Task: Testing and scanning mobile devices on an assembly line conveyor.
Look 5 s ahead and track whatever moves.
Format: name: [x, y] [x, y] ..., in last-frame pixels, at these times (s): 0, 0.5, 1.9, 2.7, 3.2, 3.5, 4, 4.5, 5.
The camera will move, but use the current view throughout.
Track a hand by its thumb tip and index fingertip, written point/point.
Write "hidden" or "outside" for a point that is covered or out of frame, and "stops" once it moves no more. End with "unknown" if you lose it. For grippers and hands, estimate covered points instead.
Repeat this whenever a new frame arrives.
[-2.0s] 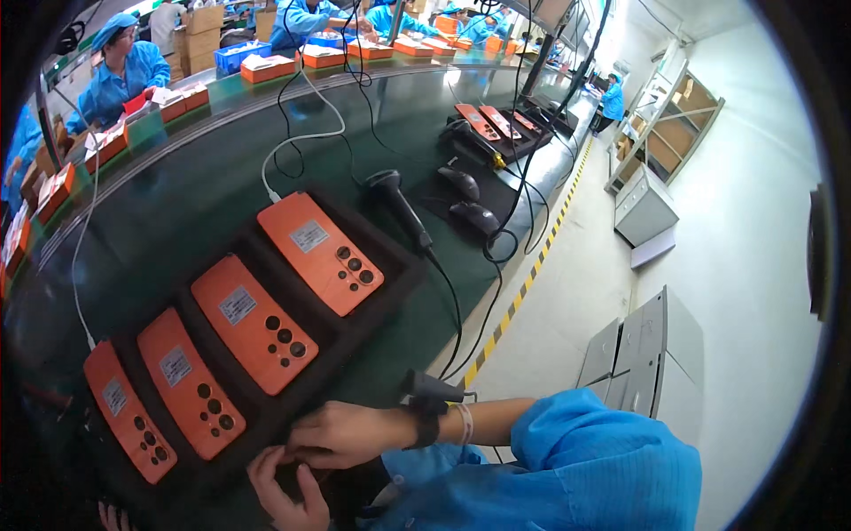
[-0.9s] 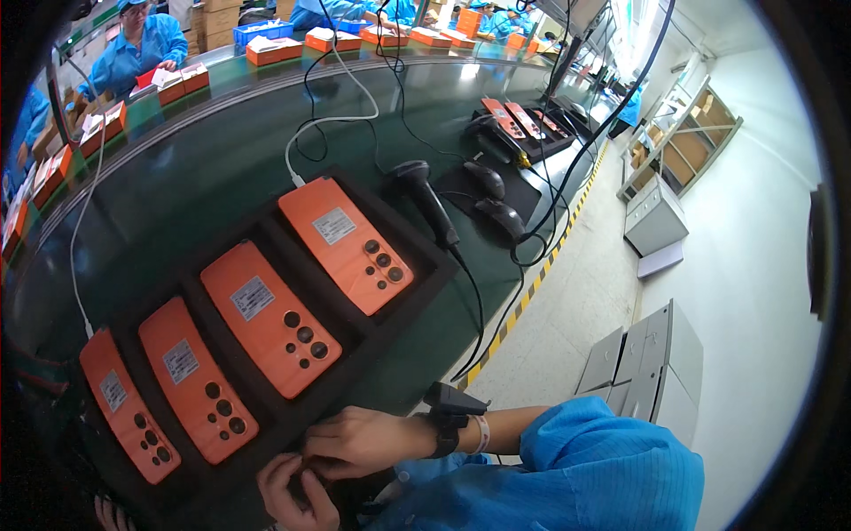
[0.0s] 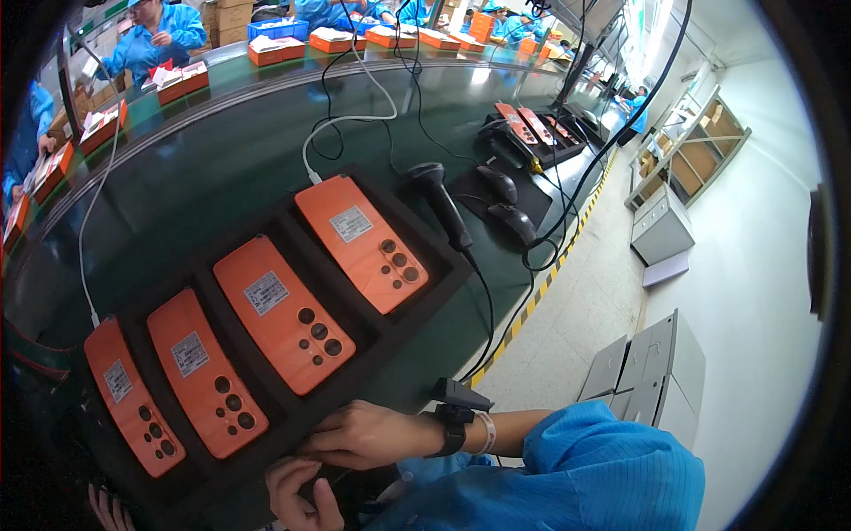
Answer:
left hand: [322, 479]/[311, 466] [318, 483]/[308, 469] [313, 477]/[307, 464] [310, 476]/[311, 469] [299, 477]/[300, 467] [295, 471]/[297, 461] stops

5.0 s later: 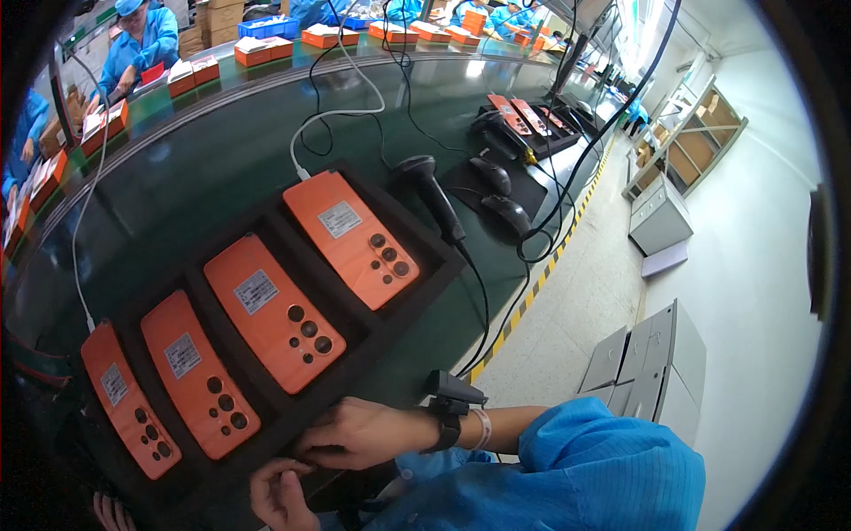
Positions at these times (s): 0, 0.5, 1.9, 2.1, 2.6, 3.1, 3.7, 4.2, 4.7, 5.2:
orange smartphone: [351, 238] [351, 238] [351, 238] [351, 238] [351, 238] [351, 238] [351, 238] [351, 238] [351, 238] [359, 220]
left hand: [286, 471]/[289, 462] [287, 471]/[290, 462] [287, 471]/[291, 462] [289, 471]/[291, 461] [288, 470]/[291, 459] [287, 469]/[291, 460] [291, 463]/[296, 451] outside unknown
right hand: [322, 462]/[307, 451] [321, 460]/[306, 450] [322, 461]/[306, 451] [319, 459]/[304, 450] [320, 457]/[304, 450] [319, 459]/[305, 451] [319, 450]/[306, 438] [382, 369]/[361, 357] [530, 134]/[525, 134] [309, 154]/[330, 162]

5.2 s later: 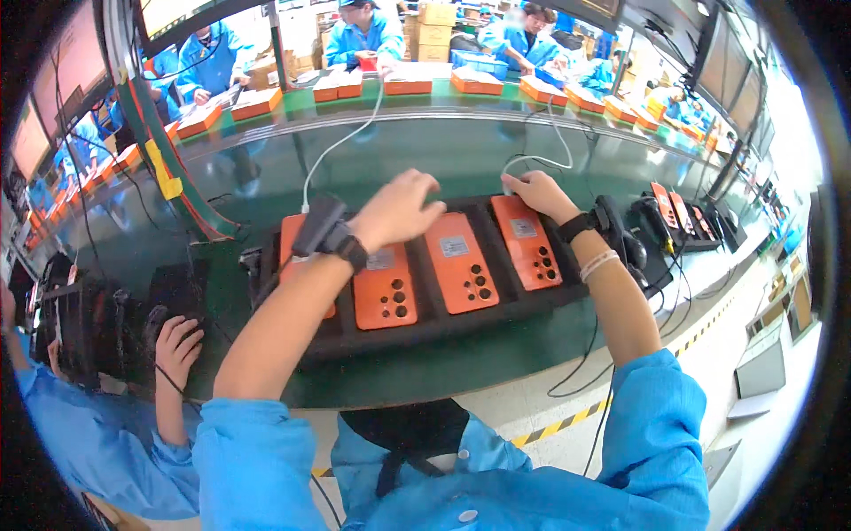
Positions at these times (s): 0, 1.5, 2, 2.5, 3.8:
orange smartphone: [527, 242] [548, 258] stops
white USB cable: [565, 166] hidden [627, 203] [587, 190] [587, 194]
black handheld barcode scanner: [584, 242] [584, 242] [593, 231] [513, 240] [513, 245]
left hand: [438, 207]/[429, 190] [463, 236]/[438, 195] [467, 242]/[438, 196] [459, 241]/[438, 193] [468, 242]/[445, 200]
right hand: [508, 180]/[519, 193] [577, 206]/[598, 208] [590, 238]/[598, 228] [520, 269]/[527, 241] [512, 259]/[529, 238]

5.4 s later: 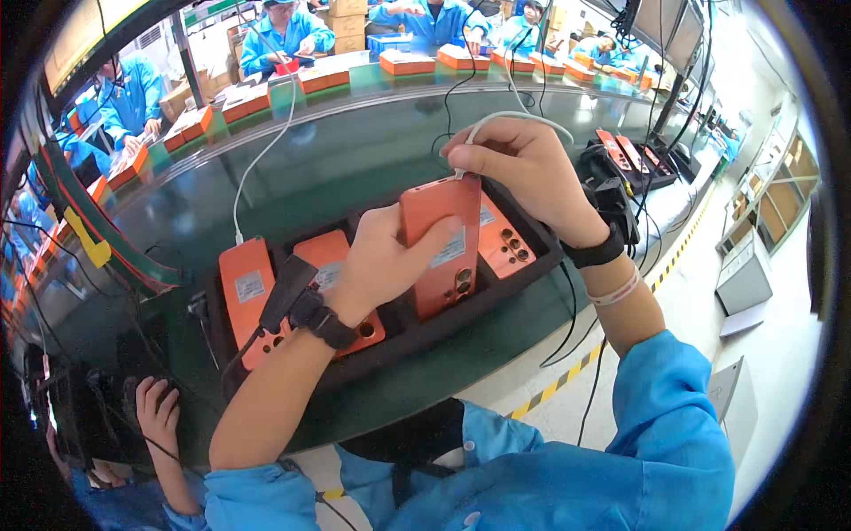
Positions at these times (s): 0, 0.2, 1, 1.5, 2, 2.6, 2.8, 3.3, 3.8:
orange smartphone: [250, 295] [250, 295] [250, 295] [250, 295] [319, 265] [344, 284] stops
orange smartphone: [444, 244] [448, 244] [481, 217] [463, 202] stops
white USB cable: [565, 133] [563, 133] [541, 115] [509, 129] stops
white USB cable: [271, 143] [271, 143] [271, 143] [271, 143] [357, 108] [338, 111] [391, 111] [383, 121] [384, 112]
black handheld barcode scanner: [203, 319] [203, 319] [203, 319] [203, 319] [203, 319] [253, 279] [243, 290] [351, 269] [386, 285]
left hand: [449, 223]/[445, 204] [455, 229]/[452, 204] [463, 238]/[426, 185] [319, 311]/[306, 295] [289, 307]/[267, 292] [260, 276]/[270, 290] [256, 270]/[263, 282] [383, 264]/[386, 279] [412, 260]/[416, 284]
right hand: [455, 156]/[455, 158] [450, 161]/[450, 162] [473, 169]/[463, 158] [355, 171]/[361, 169] [288, 188]/[298, 205] [339, 195]/[353, 181] [394, 235]/[403, 202] [399, 240]/[405, 206] [406, 239]/[399, 206]

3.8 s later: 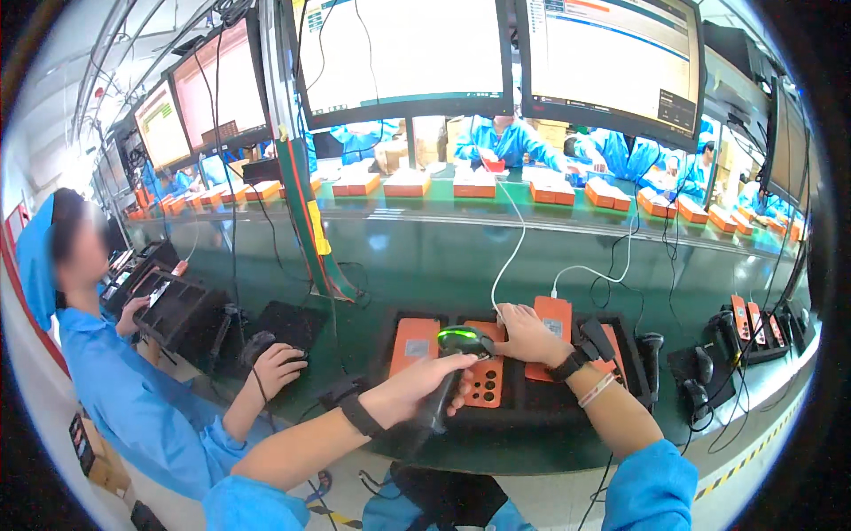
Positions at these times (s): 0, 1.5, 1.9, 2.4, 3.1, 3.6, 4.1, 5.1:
orange smartphone: [485, 369] [485, 369] [485, 369] [485, 369] [485, 369] [485, 369] [485, 369] [494, 353]
black handheld barcode scanner: [452, 368] [454, 363] [450, 367] [468, 373] [463, 364] [389, 324] [380, 329] [377, 331]
left hand: [473, 357]/[470, 376] [469, 350]/[468, 369] [468, 357]/[467, 379] [496, 367]/[485, 385] [493, 353]/[482, 381] [415, 316]/[404, 320] [390, 330]/[380, 334] [485, 330]/[472, 297]
right hand: [494, 347]/[500, 319] [489, 349]/[500, 318] [493, 346]/[503, 324] [506, 334]/[506, 324] [507, 341]/[503, 317] [490, 342]/[508, 319] [485, 342]/[509, 328] [508, 305]/[514, 301]

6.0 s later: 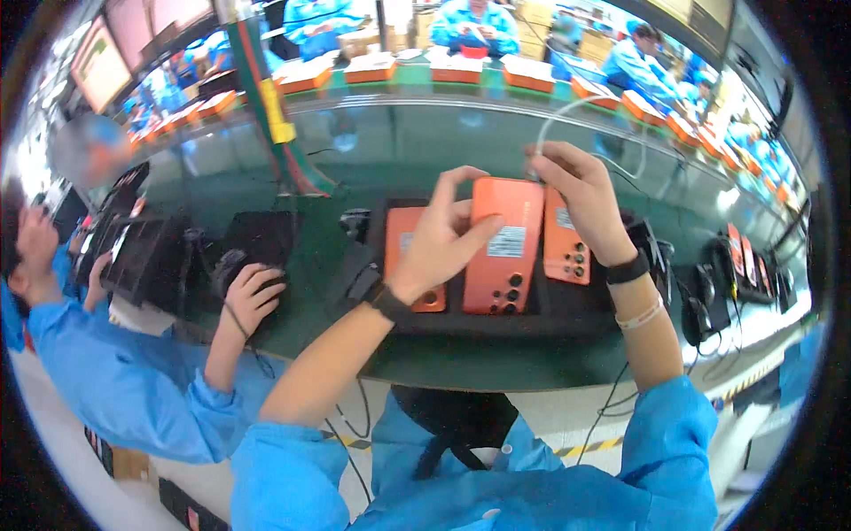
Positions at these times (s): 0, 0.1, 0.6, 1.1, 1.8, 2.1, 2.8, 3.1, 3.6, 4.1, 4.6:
white USB cable: [572, 105] [576, 103] [549, 103] [544, 109] [544, 109] hidden hidden hidden hidden hidden hidden
left hand: [499, 222]/[481, 175] [500, 226]/[485, 178] [492, 231]/[481, 185] [500, 222]/[486, 179] [543, 317]/[550, 306] [555, 505]/[555, 496] [504, 450]/[502, 442] [511, 440]/[510, 432] [507, 437]/[504, 429] [543, 387]/[544, 390] [449, 378]/[459, 383]
right hand: [540, 164]/[527, 152] [535, 160]/[523, 149] [512, 167]/[504, 164] [511, 196]/[511, 175] [544, 381]/[540, 365] [517, 445]/[476, 428] [478, 468]/[468, 438] [484, 453]/[474, 422] [469, 452]/[462, 423] [475, 462]/[474, 444] [437, 478]/[435, 462]

